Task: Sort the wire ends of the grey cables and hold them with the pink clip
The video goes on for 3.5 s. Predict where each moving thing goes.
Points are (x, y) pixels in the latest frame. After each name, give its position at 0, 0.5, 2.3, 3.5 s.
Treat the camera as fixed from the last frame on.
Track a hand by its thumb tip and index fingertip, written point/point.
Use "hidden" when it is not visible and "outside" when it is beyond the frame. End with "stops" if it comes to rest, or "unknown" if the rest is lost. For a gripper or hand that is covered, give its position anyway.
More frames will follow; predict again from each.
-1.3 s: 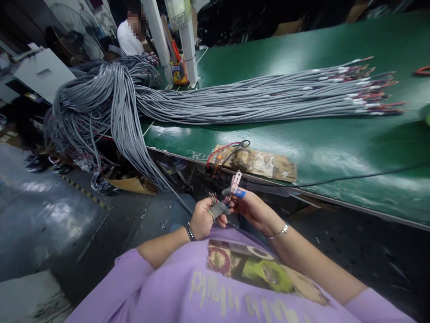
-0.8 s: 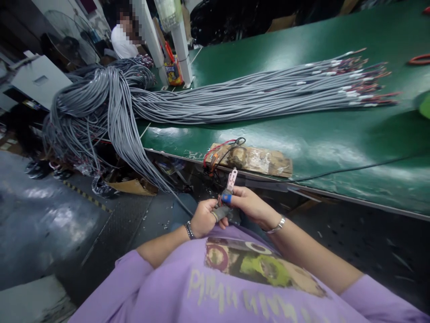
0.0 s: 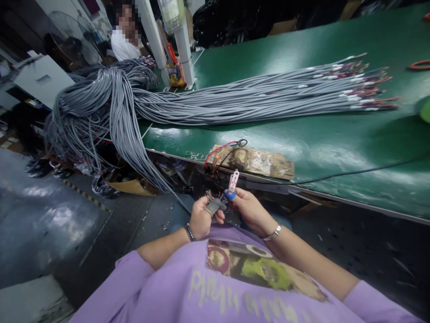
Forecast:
small bunch of grey cables with coloured wire ends: (214, 205) (215, 207) (223, 202) (222, 202)
left hand: (221, 197)/(219, 206) (224, 199)/(221, 207) (233, 194)/(228, 203) (231, 195)/(228, 202)
right hand: (223, 191)/(231, 200) (223, 197)/(229, 204) (238, 169)/(225, 179) (237, 172)/(224, 179)

